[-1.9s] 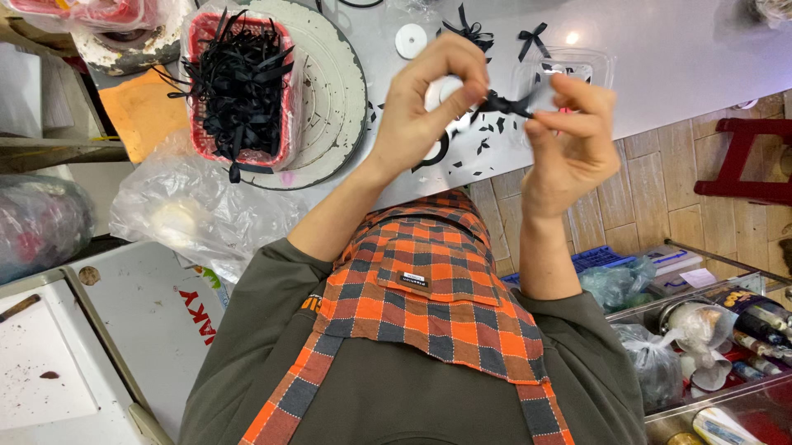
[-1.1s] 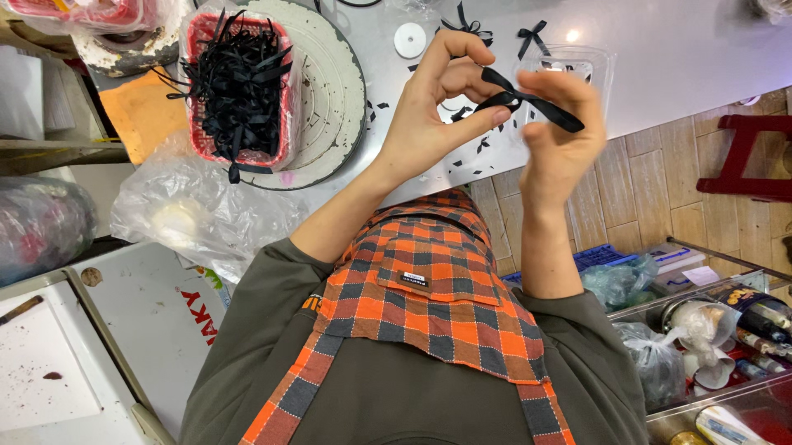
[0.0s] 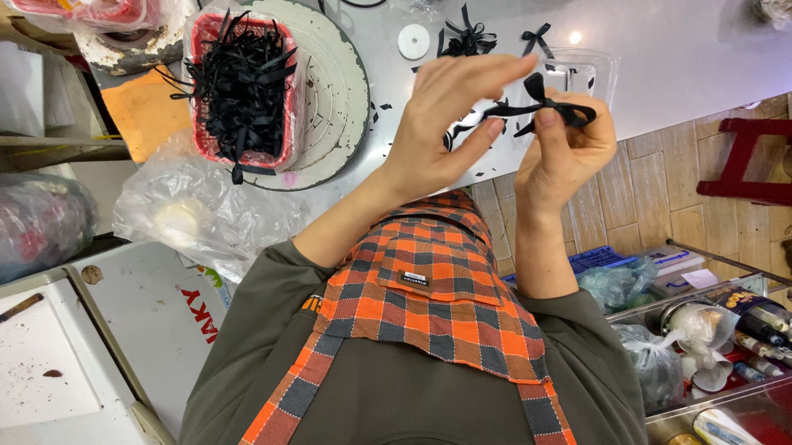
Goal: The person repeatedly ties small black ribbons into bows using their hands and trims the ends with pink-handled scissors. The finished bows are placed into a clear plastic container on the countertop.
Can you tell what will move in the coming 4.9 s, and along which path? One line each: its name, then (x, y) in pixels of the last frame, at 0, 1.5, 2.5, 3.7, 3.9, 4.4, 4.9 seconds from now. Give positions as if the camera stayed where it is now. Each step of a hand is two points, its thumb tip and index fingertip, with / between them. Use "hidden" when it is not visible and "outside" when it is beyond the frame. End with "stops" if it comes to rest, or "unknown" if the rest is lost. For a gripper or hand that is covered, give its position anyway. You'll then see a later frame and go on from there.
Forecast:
black ribbon bow: (547, 108) (514, 113) (521, 123) (515, 117) (511, 115) (506, 116) (504, 126)
left hand: (497, 124)/(521, 70) (493, 99)/(502, 80) (495, 111)/(493, 105) (490, 107)/(500, 92) (489, 102)/(491, 97) (484, 105)/(475, 78) (483, 109)/(489, 72)
right hand: (546, 109)/(561, 105) (536, 110)/(538, 102) (558, 117)/(585, 128) (537, 105)/(562, 115) (530, 99)/(562, 106) (531, 113)/(548, 130) (515, 144)/(514, 109)

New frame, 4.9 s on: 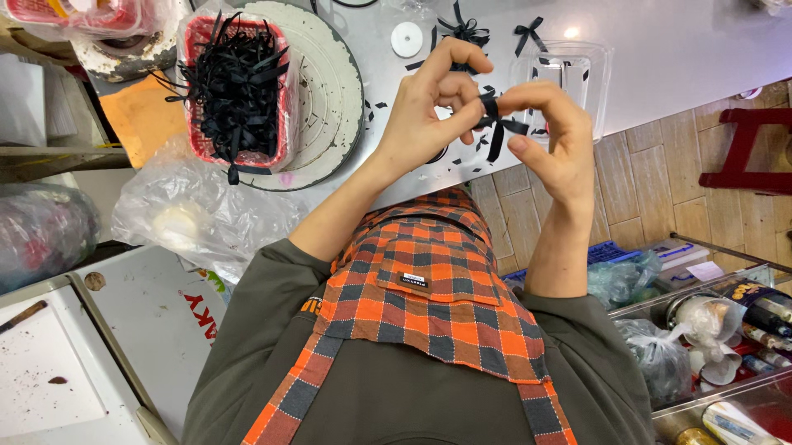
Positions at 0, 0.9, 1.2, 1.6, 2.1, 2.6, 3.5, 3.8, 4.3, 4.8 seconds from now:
black ribbon bow: (497, 122) (498, 118) (500, 122) (496, 123) (520, 94) (519, 82) (503, 62) (490, 46) (498, 50) (496, 44)
pink-handled scissors: (558, 104) (558, 104) (558, 104) (558, 104) (558, 104) (558, 104) (553, 109) (559, 110) (501, 143) (499, 132)
left hand: (476, 106)/(481, 68) (480, 109)/(486, 102) (479, 108)/(478, 84) (478, 111)/(483, 80) (498, 130)/(494, 77) (498, 115)/(475, 95) (485, 120)/(496, 85) (479, 108)/(488, 67) stops
right hand: (509, 141)/(507, 105) (522, 110)/(537, 136) (515, 112)/(535, 129) (496, 131)/(503, 116) (526, 98)/(530, 99) (562, 96)/(578, 79) (548, 121)/(569, 107) (556, 117)/(572, 106) (506, 179)/(501, 133) (499, 161)/(500, 134)

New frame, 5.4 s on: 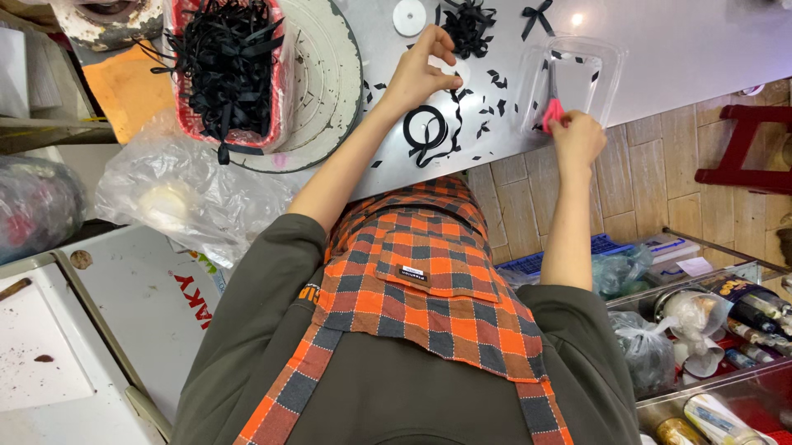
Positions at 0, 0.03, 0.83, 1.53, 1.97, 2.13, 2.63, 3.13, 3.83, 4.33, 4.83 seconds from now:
black ribbon bow: hidden hidden (522, 67) (488, 111) (509, 96) (505, 88) (511, 87) stops
pink-handled scissors: (552, 104) (549, 104) (565, 127) stops
left hand: (464, 81)/(452, 44) (466, 82)/(454, 44) (497, 88)/(497, 92) (478, 107)/(470, 106) (484, 93)/(482, 98) (487, 88)/(499, 88) (489, 95)/(503, 79) (496, 107)/(509, 85) (498, 100)/(500, 91) (497, 105)/(496, 102) (499, 108)/(515, 82)
right hand: (551, 116)/(565, 111) (549, 117)/(562, 113) (526, 63)/(523, 67) (498, 114)/(493, 116) (565, 98)/(547, 104) (523, 100)/(520, 95) (523, 99)/(519, 88) (527, 84)/(517, 80) (532, 82)/(524, 84) (532, 85)/(523, 85) (522, 85)/(515, 84)

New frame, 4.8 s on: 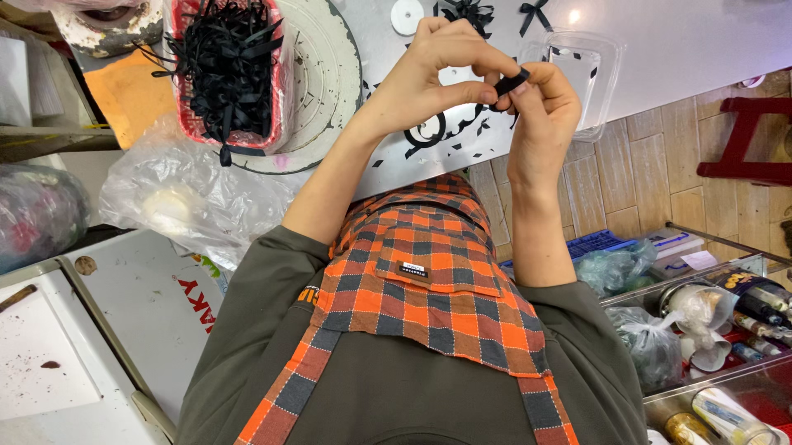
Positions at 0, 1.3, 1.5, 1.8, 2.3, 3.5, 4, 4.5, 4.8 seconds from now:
black ribbon bow: (510, 85) (498, 106) (496, 115) (505, 118) (498, 112) (407, 97) (408, 101) (436, 91) (427, 105)
left hand: (496, 103)/(512, 76) (488, 121)/(479, 84) (486, 109)/(477, 75) (486, 110)/(481, 78) (486, 125)/(486, 102) (405, 117)/(363, 67) (394, 117)/(366, 73) (394, 129)/(382, 64) (390, 115)/(391, 97)
right hand: (518, 80)/(512, 79) (504, 107)/(502, 98) (532, 109)/(518, 106) (509, 126)/(524, 110) (503, 107)/(519, 115) (407, 114)/(417, 79) (409, 106)/(420, 94) (457, 88)/(465, 89) (446, 105)/(455, 99)

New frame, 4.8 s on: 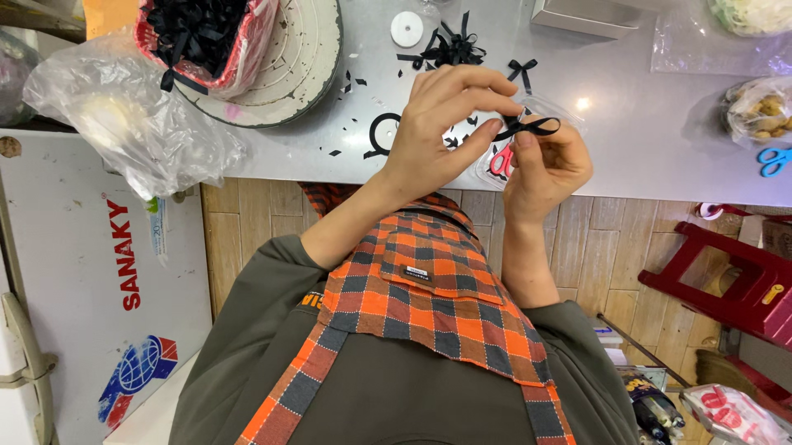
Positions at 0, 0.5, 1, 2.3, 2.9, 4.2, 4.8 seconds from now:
black ribbon bow: (520, 126) (512, 129) (511, 134) (516, 126) (519, 119) (510, 126) (505, 136)
left hand: (496, 123)/(512, 107) (496, 114)/(506, 99) (497, 117)/(508, 102) (487, 112)/(497, 103) (489, 116)/(467, 65) (491, 116)/(485, 120) (498, 124)/(503, 85)
right hand: (523, 132)/(533, 129) (531, 147)/(555, 113) (523, 128)/(533, 117) (546, 118)/(554, 123) (548, 113)/(554, 106) (533, 120)/(542, 134) (505, 151)/(514, 144)

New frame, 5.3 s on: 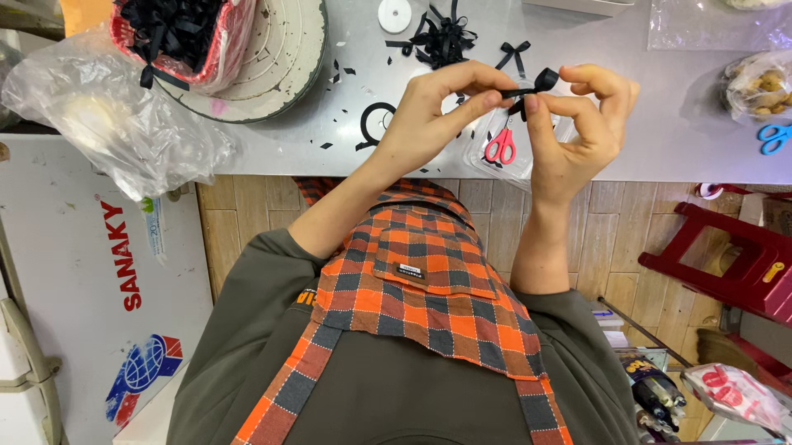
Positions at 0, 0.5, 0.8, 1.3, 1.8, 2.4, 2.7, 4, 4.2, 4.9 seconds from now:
black ribbon bow: (530, 93) (534, 100) (522, 123) (524, 95) (525, 65) (508, 69) (525, 65) hidden hidden hidden
pink-handled scissors: (501, 141) (501, 141) (501, 141) (501, 141) (505, 140) (549, 144) (526, 170) (522, 133) (507, 138) hidden
left hand: (502, 100)/(514, 83) (521, 129)/(513, 120) (503, 145)/(517, 108) (500, 115)/(504, 109) (500, 103)/(510, 84) (488, 101)/(461, 66) (490, 96)/(492, 85) (428, 101)/(426, 68) (423, 83)/(415, 51) (432, 149)/(424, 142)
right hand: (521, 96)/(535, 103) (527, 99)/(542, 106) (525, 133)/(533, 124) (527, 131)/(539, 121) (494, 151)/(517, 134) (541, 168)/(545, 136) (516, 206)/(514, 149) (523, 154)/(533, 133) (518, 151)/(528, 142) (459, 141)/(462, 119)

